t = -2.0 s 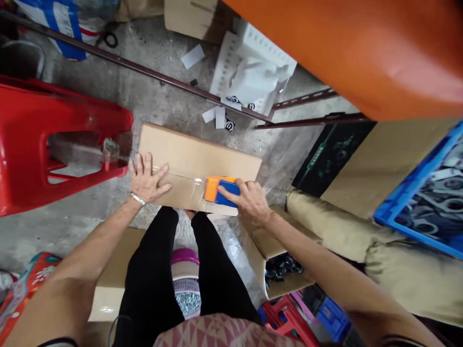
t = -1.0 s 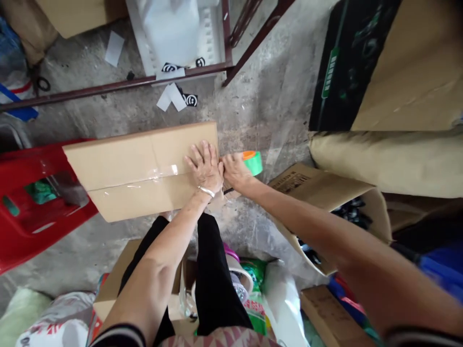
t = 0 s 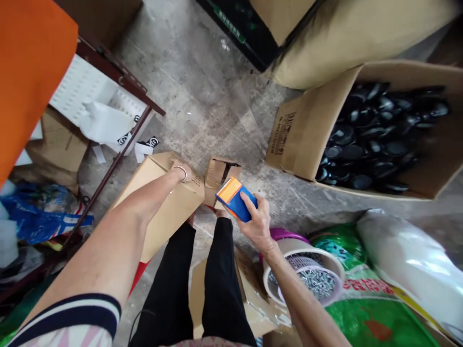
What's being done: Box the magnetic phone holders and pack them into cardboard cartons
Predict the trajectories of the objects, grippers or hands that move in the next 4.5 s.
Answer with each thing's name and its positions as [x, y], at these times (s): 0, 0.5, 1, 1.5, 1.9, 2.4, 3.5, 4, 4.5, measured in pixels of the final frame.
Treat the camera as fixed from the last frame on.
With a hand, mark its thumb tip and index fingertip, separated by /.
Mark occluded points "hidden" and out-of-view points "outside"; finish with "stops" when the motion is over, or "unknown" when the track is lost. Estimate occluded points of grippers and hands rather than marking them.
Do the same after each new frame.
blue and orange tape dispenser with green roll: [237, 200] [211, 215] [187, 201] [199, 192] [212, 200] [222, 213] hidden [208, 174] [208, 176]
left hand: [196, 174]/[195, 173] [201, 196]/[195, 203] [147, 141]/[144, 146] unknown
right hand: [237, 211]/[239, 191] [217, 224]/[208, 207] [193, 219]/[186, 193] [200, 202]/[199, 184] [219, 211]/[214, 195] [232, 224]/[222, 209] unknown

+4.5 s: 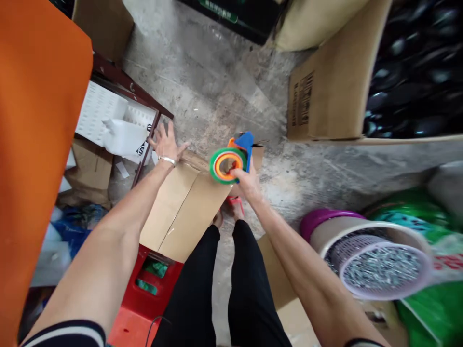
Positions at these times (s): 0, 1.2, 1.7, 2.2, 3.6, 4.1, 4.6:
blue and orange tape dispenser with green roll: [232, 161] [180, 305] [172, 293] [184, 276] [204, 264] [139, 211] [137, 200]
left hand: [188, 144]/[170, 124] [150, 250]/[149, 253] [142, 221]/[144, 225] [146, 231]/[143, 224] [155, 235]/[141, 236] [154, 243]/[158, 231] [139, 229]/[150, 223]
right hand: [232, 171]/[236, 153] [192, 317]/[181, 295] [182, 307]/[172, 286] [192, 290]/[186, 269] [205, 267]/[206, 253] [148, 221]/[144, 203] [147, 205]/[137, 189]

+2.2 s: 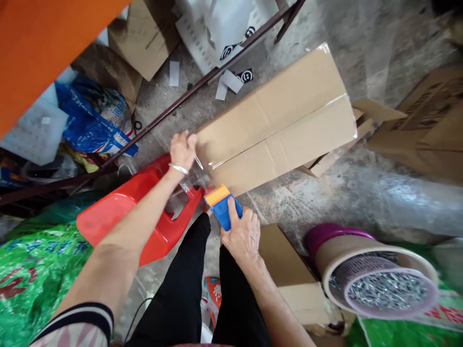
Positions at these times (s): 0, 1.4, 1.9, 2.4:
blue and orange tape dispenser with green roll: [224, 206] [225, 212] [224, 93] [207, 91]
left hand: [195, 137]/[188, 132] [205, 147]/[184, 140] [191, 160]/[194, 154] [179, 136]/[190, 139]
right hand: [228, 224]/[232, 199] [229, 215]/[231, 204] [227, 115]/[235, 88] [215, 105]/[223, 72]

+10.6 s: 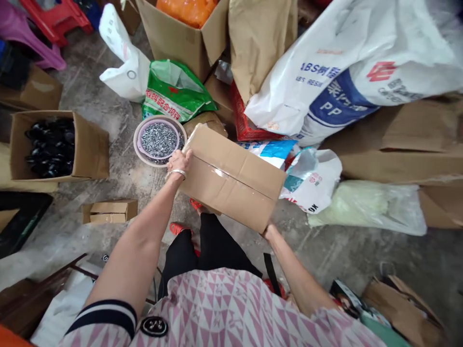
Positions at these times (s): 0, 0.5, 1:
long taped cardboard carton: [230, 177] [217, 174] [223, 161]
left hand: [190, 149]/[182, 155] [181, 160]/[175, 158] [181, 170]/[175, 166]

